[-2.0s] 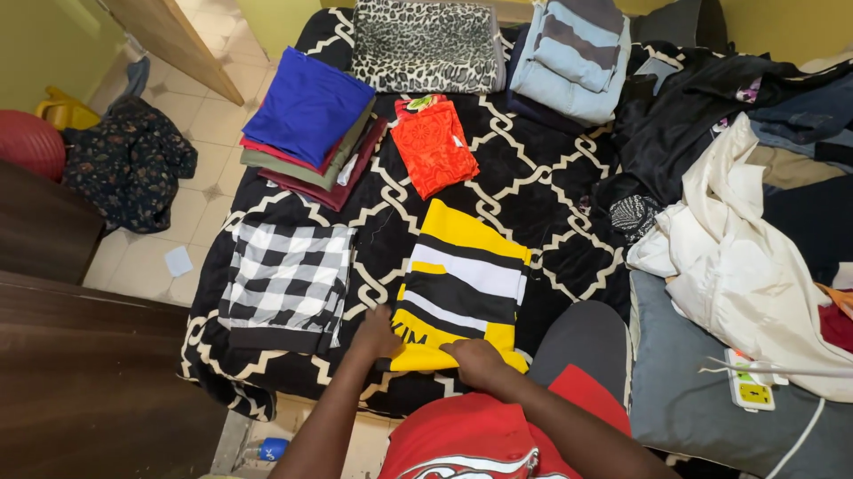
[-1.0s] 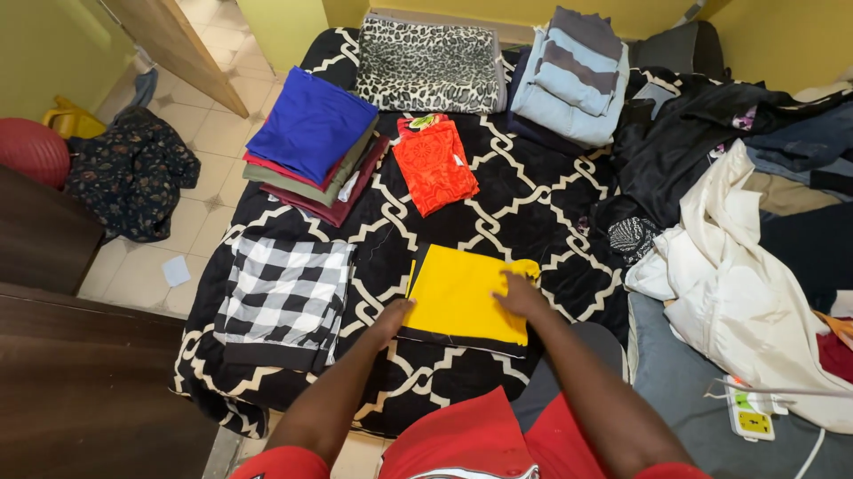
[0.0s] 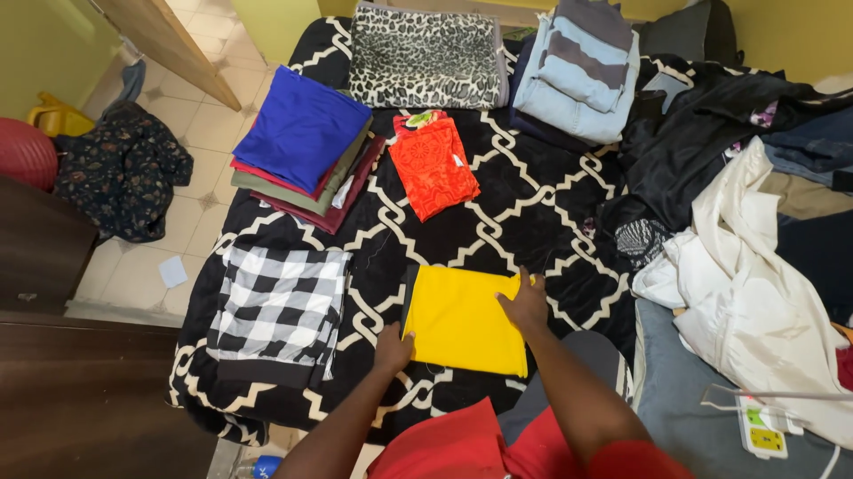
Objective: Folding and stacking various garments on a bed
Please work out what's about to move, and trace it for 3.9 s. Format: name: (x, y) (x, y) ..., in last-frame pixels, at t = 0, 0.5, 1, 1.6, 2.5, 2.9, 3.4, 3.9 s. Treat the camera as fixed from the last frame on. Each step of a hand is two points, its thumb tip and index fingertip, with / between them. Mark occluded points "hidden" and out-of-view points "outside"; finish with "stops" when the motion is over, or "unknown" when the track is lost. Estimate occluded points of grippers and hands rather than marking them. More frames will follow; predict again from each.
yellow garment with black and white stripes: (467, 319) (469, 319) (471, 322) (459, 349) (385, 312) (280, 65) (288, 120) (284, 104)
left hand: (413, 331)/(397, 324) (414, 333)/(406, 331) (420, 328)/(402, 316) (412, 360)/(419, 355) (366, 312)/(359, 284) (266, 87)/(242, 51) (282, 165)/(277, 160) (275, 136)/(268, 121)
right hand: (500, 295)/(524, 274) (527, 282)/(543, 286) (503, 318)/(525, 323) (495, 352)/(504, 342) (483, 357)/(481, 350) (495, 348)/(491, 343) (503, 339)/(500, 335) (498, 336)/(494, 333)

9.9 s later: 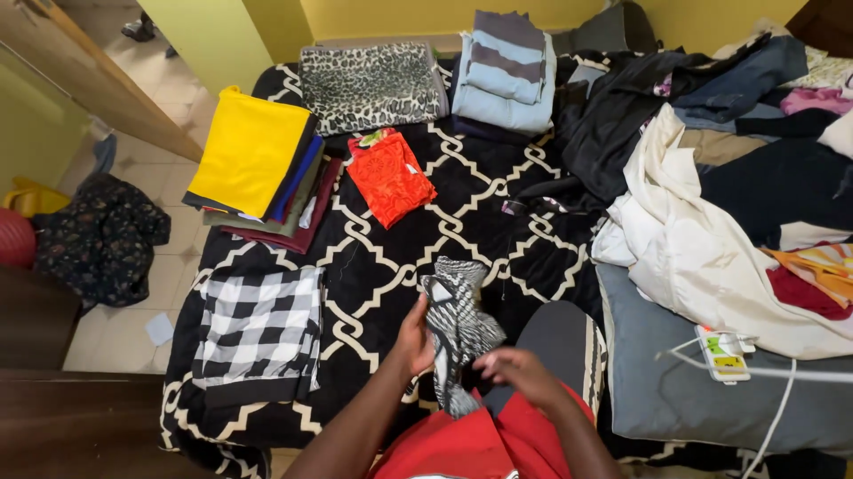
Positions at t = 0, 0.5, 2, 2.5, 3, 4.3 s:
black and white geometric tank top: (457, 330) (454, 328) (482, 196) (445, 316) stops
left hand: (425, 297)/(454, 301) (439, 315)/(436, 302) (417, 184)/(430, 177) (395, 395)/(408, 394) (423, 357)/(409, 345) (433, 292)/(434, 296)
right hand: (490, 363)/(479, 365) (489, 329)/(486, 325) (529, 213)/(530, 194) (480, 396)/(472, 400) (463, 363)/(456, 356) (482, 302)/(480, 298)

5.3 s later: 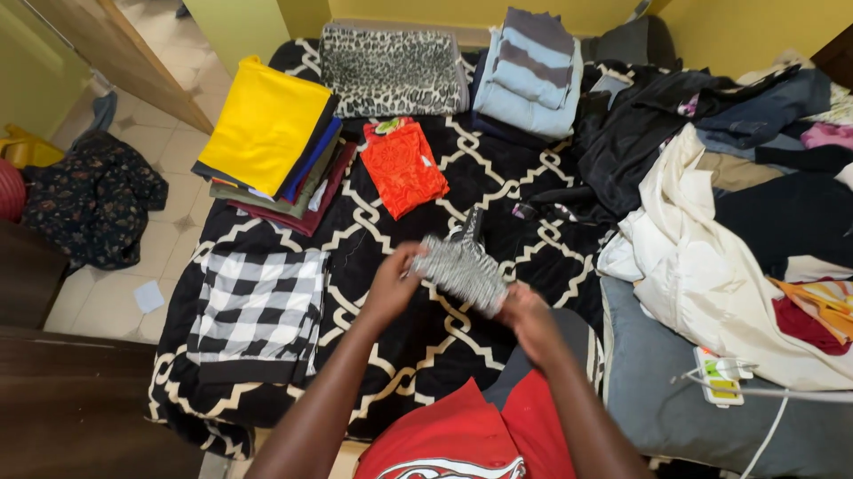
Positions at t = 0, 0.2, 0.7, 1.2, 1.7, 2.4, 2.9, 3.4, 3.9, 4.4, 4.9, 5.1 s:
black and white geometric tank top: (461, 270) (428, 328) (428, 327) (426, 330) (423, 336) (425, 314) (452, 265) (442, 287) (435, 321) stops
left hand: (421, 272)/(425, 248) (376, 359)/(379, 334) (400, 361)/(391, 349) (391, 362)/(382, 370) (387, 370)/(377, 373) (400, 341)/(397, 345) (443, 234)/(437, 227) (408, 334)/(411, 331) (403, 329)/(406, 320) (426, 324)/(401, 307) (419, 319)/(417, 315) (426, 319)/(425, 313)
right hand: (495, 300)/(496, 295) (468, 379)/(463, 376) (435, 381)/(436, 372) (446, 367)/(451, 364) (439, 390)/(444, 389) (436, 351)/(422, 340) (498, 238)/(476, 222) (451, 331)/(442, 319) (454, 334)/(445, 328) (458, 337)/(474, 323) (460, 338)/(468, 320) (459, 338)/(465, 321)

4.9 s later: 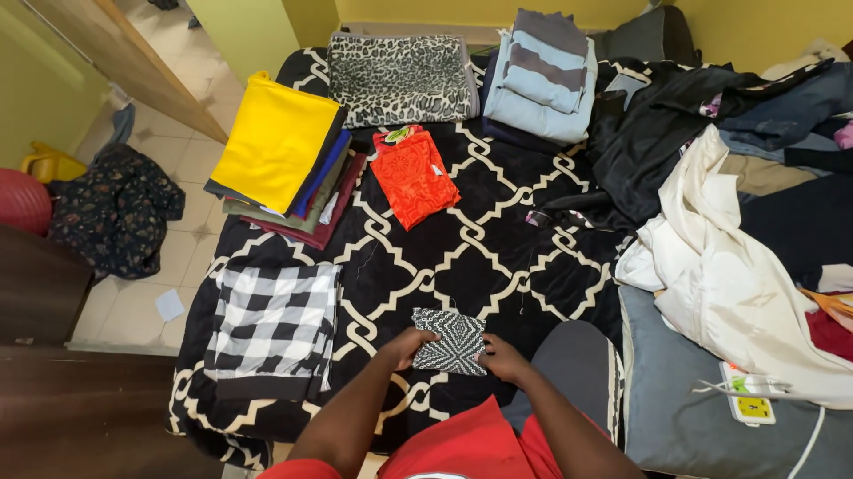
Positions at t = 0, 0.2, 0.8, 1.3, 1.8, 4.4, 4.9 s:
black and white geometric tank top: (449, 341) (452, 341) (428, 331) (394, 241) (396, 157) (409, 175) (409, 175)
red garment with snap buttons: (830, 334) (830, 334) (830, 334) (830, 334) (830, 334) (830, 334) outside
left hand: (432, 337)/(430, 332) (440, 337)/(438, 330) (401, 336)/(402, 329) (382, 252)/(379, 252) (394, 170)/(375, 184) unknown
right hand: (475, 357)/(482, 337) (473, 356)/(479, 338) (480, 355)/(479, 350) (483, 354)/(481, 354) (485, 354)/(483, 357) (846, 335)/(846, 333) (800, 319)/(817, 317)

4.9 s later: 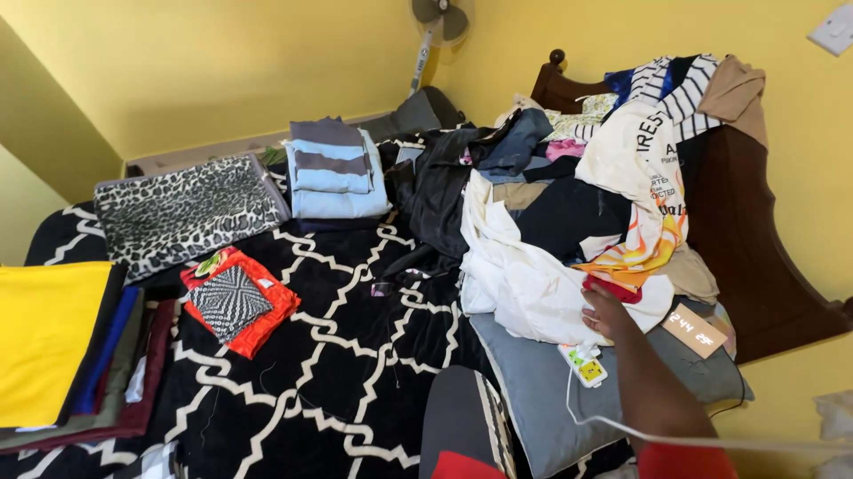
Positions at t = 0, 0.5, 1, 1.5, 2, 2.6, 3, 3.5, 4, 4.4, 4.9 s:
red garment with snap buttons: (613, 287) (610, 292) (618, 294) (613, 250) (486, 455) (405, 410) (357, 461) outside (319, 478) (345, 473) (356, 469)
right hand: (582, 291)/(592, 284) (622, 249)/(617, 243) (590, 292)/(599, 289) (643, 198)/(614, 185) (700, 447)/(597, 455) (480, 403)/(460, 385) (378, 413)/(361, 405) (349, 459)/(343, 459) (373, 418)/(376, 388) (367, 418)/(354, 408) (373, 409)/(354, 406)

